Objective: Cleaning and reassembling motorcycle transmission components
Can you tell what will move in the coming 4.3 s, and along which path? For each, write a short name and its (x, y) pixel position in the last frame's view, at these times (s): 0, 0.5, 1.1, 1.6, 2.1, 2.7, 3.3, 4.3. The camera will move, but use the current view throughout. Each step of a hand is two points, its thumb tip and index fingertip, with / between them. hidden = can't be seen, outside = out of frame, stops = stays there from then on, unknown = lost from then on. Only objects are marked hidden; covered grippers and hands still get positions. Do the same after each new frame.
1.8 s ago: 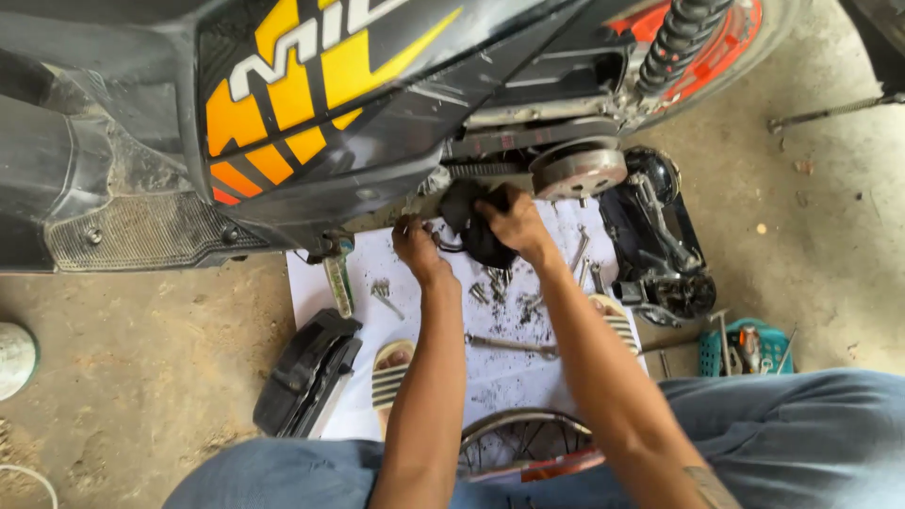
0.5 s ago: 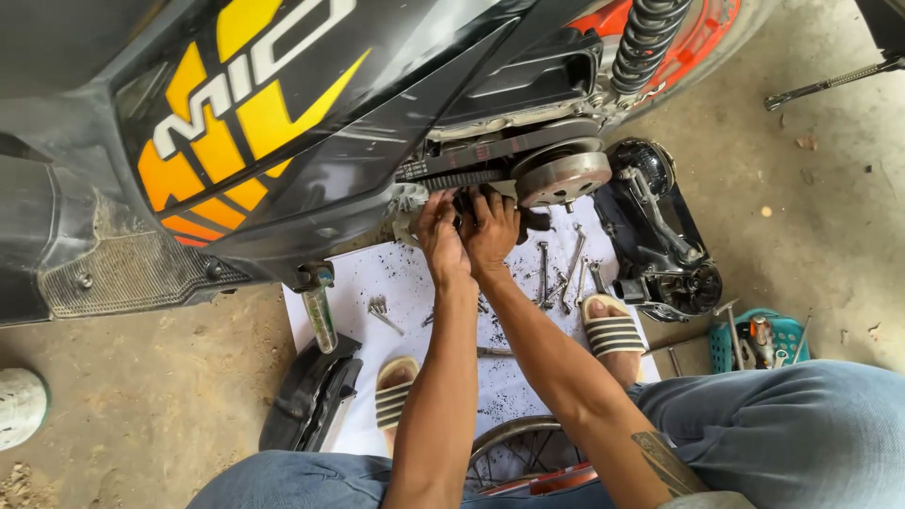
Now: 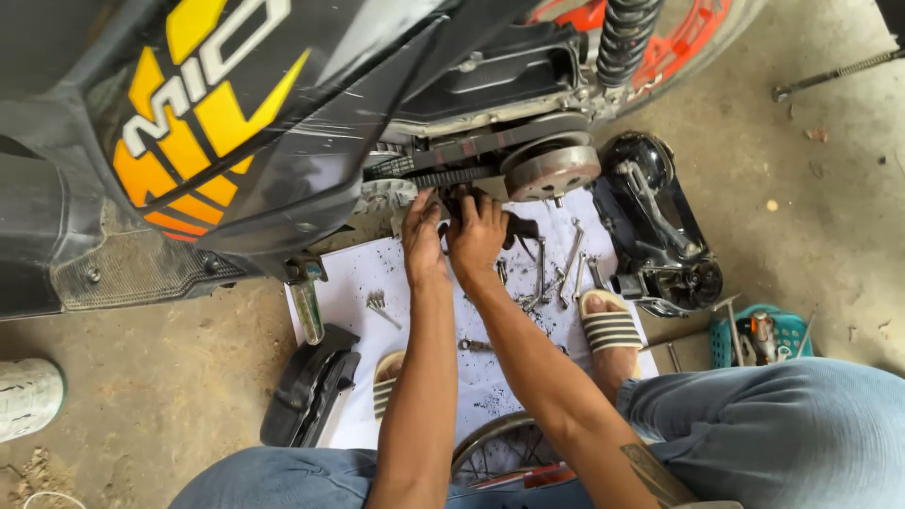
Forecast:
black cleaning rag: (464, 209) (465, 258) (474, 265) (466, 243) (469, 265) (468, 227) (487, 206) (480, 245)
left hand: (437, 206)/(429, 188) (453, 213)/(449, 206) (475, 235)/(475, 216) (448, 227)/(443, 212) (457, 220)/(448, 203) (451, 211)/(459, 217) (472, 183)/(487, 191) (473, 200)/(478, 203)
right hand: (453, 222)/(462, 199) (461, 249)/(467, 232) (470, 247)/(478, 223) (469, 226)/(471, 222) (474, 246)/(467, 243) (477, 198)/(489, 197) (471, 226)/(483, 201) (487, 211)/(498, 203)

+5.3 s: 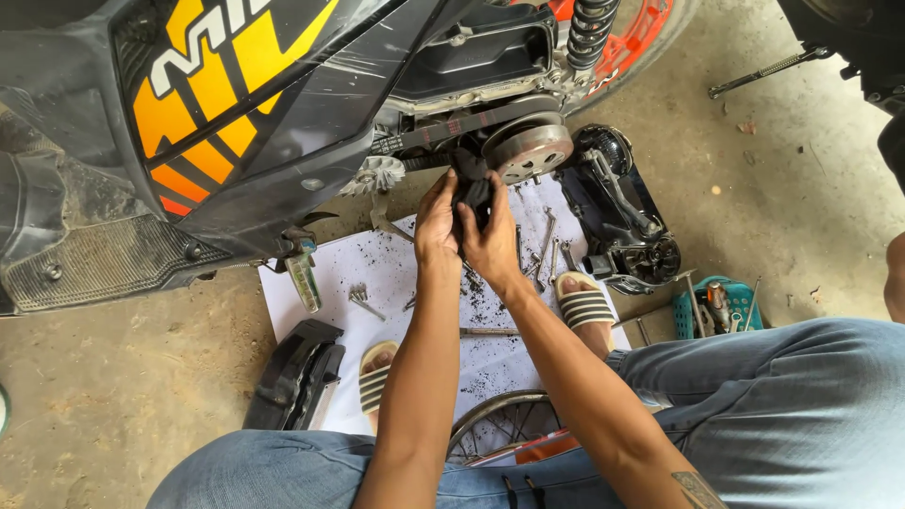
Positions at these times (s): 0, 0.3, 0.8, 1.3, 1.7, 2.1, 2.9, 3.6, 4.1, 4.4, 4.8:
black cleaning rag: (471, 191) (457, 164) (442, 164) (453, 170) (427, 161) (429, 162) (446, 178) (451, 180) (438, 172) stops
left hand: (454, 171)/(455, 168) (438, 165)/(434, 165) (424, 167)/(428, 167) (414, 163)/(418, 163) (391, 169)/(395, 168) (380, 174)/(385, 175) (389, 190)/(393, 188) (388, 194)/(392, 192) (389, 196)/(393, 195) (388, 199)/(392, 197) (401, 197)/(405, 197)
right hand: (457, 203)/(483, 168) (454, 171)/(477, 155) (463, 162)/(475, 123) (450, 146)/(466, 134) (441, 132)/(438, 129) (455, 125)/(453, 125) (458, 141)/(458, 136) (457, 156)/(467, 152) (457, 150)/(449, 146) (458, 144)/(454, 131) (444, 157)/(446, 150)

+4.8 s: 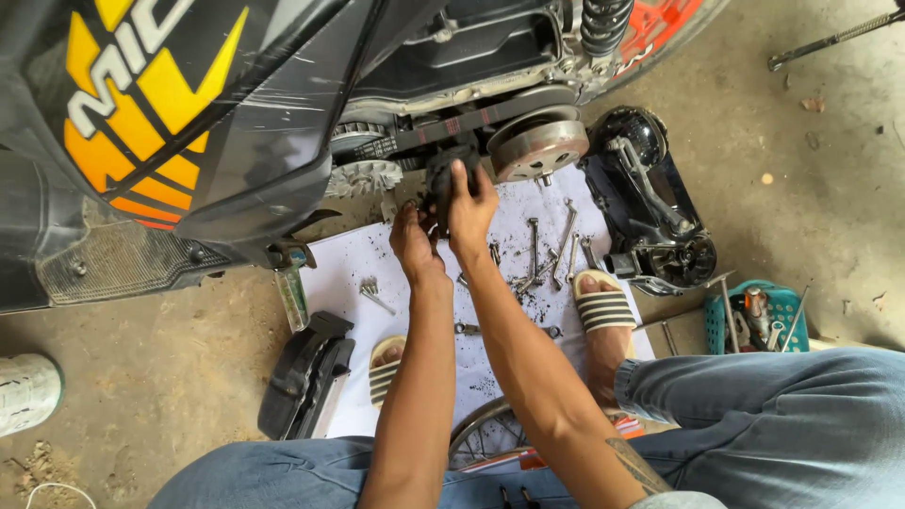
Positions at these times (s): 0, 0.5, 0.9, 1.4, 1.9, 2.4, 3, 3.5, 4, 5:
black cleaning rag: (447, 181) (456, 194) (476, 218) (478, 209) (495, 210) (486, 239) (482, 225) (463, 207) (485, 219) (484, 242)
left hand: (410, 207)/(415, 206) (402, 196)/(404, 194) (440, 182)/(438, 170) (433, 184)/(433, 175) (466, 200)/(481, 186) (465, 205)/(471, 193) (456, 179)/(464, 170) (406, 161)/(405, 151) (440, 192)/(428, 176) (473, 205)/(458, 198)
right hand: (450, 169)/(454, 160) (463, 184)/(469, 177) (471, 225)/(479, 201) (484, 222)/(493, 190) (514, 202)/(510, 190) (496, 251)/(491, 236) (490, 213)/(488, 185) (462, 222)/(469, 172) (495, 231)/(498, 190) (498, 239)/(491, 206)

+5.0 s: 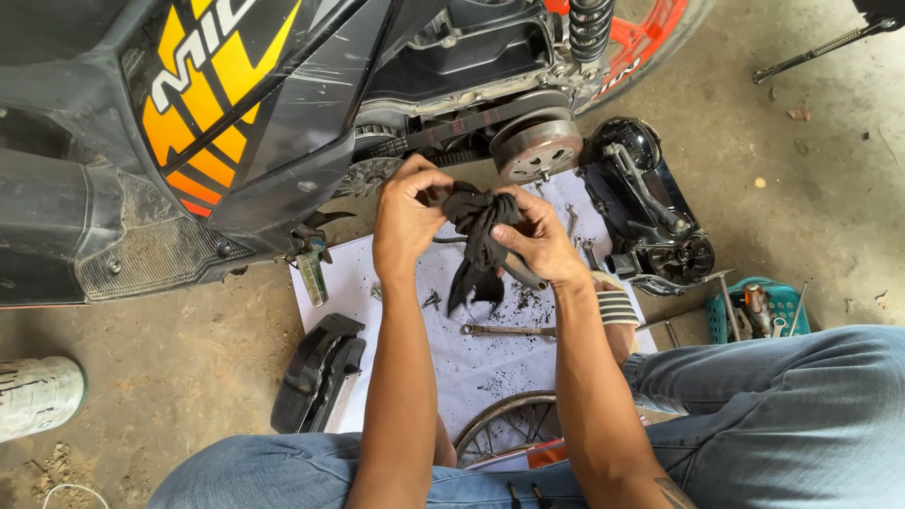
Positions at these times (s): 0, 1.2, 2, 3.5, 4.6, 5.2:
black cleaning rag: (481, 233) (440, 146) (438, 137) (442, 137) (443, 148) (456, 153)
left hand: (470, 198)/(455, 191) (433, 173)/(429, 157) (426, 170)/(424, 158) (425, 168)/(425, 156) (427, 151)/(428, 141) (382, 143)/(387, 138)
right hand: (494, 230)/(487, 200) (456, 130)/(452, 123) (447, 127)/(446, 128) (456, 133)/(451, 137) (469, 133)/(456, 143) (448, 156)/(463, 152)

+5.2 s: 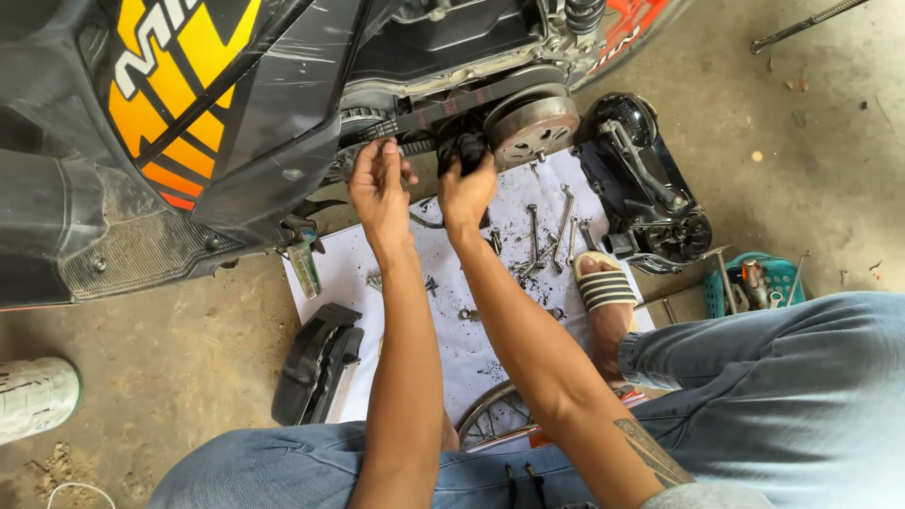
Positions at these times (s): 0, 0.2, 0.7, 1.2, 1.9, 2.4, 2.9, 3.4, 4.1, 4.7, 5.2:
black cleaning rag: (462, 151) (462, 137) (452, 138) (443, 143) (430, 154) (427, 155) (431, 158) (443, 150) (445, 152) (454, 192) (448, 191)
left hand: (388, 144)/(393, 139) (379, 143)/(388, 141) (373, 142)/(385, 141) (364, 140)/(380, 139) (357, 143)/(375, 140) (370, 153)/(387, 151) (351, 153)/(372, 154) (354, 157)/(375, 164) (357, 162)/(377, 167) (438, 165)/(423, 150) (410, 163)/(401, 155)
right hand: (454, 154)/(469, 149) (451, 146)/(464, 140) (444, 150)/(458, 128) (440, 144)/(452, 136) (430, 141)/(434, 125) (426, 139)/(432, 134) (418, 164)/(430, 142) (429, 151)/(444, 139) (440, 157)/(448, 140) (456, 198)/(454, 176) (466, 232)/(462, 187)

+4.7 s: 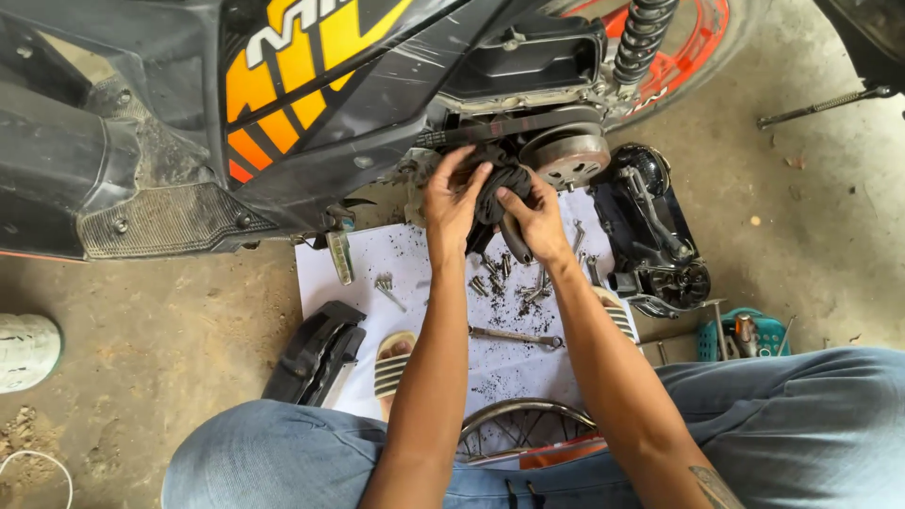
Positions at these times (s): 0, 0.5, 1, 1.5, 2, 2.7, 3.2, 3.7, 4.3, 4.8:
black cleaning rag: (499, 191) (496, 189) (533, 188) (546, 187) (525, 196) (522, 188) (546, 171) (535, 234) (551, 181) (550, 182)
left hand: (491, 164)/(477, 150) (465, 158)/(460, 150) (477, 149)/(482, 108) (502, 151)/(479, 123) (466, 149)/(471, 144) (478, 159)/(493, 153) (521, 163)/(522, 136) (507, 220)/(506, 195) (512, 178)/(524, 139) (521, 164)/(540, 130)
right hand: (499, 197)/(500, 177) (507, 228)/(509, 187) (554, 188)/(549, 149) (558, 190)/(551, 154) (555, 204)/(547, 179) (540, 210)/(542, 169) (537, 179)/(556, 142) (555, 255)/(542, 218) (535, 197)/(546, 137) (544, 184)/(550, 151)

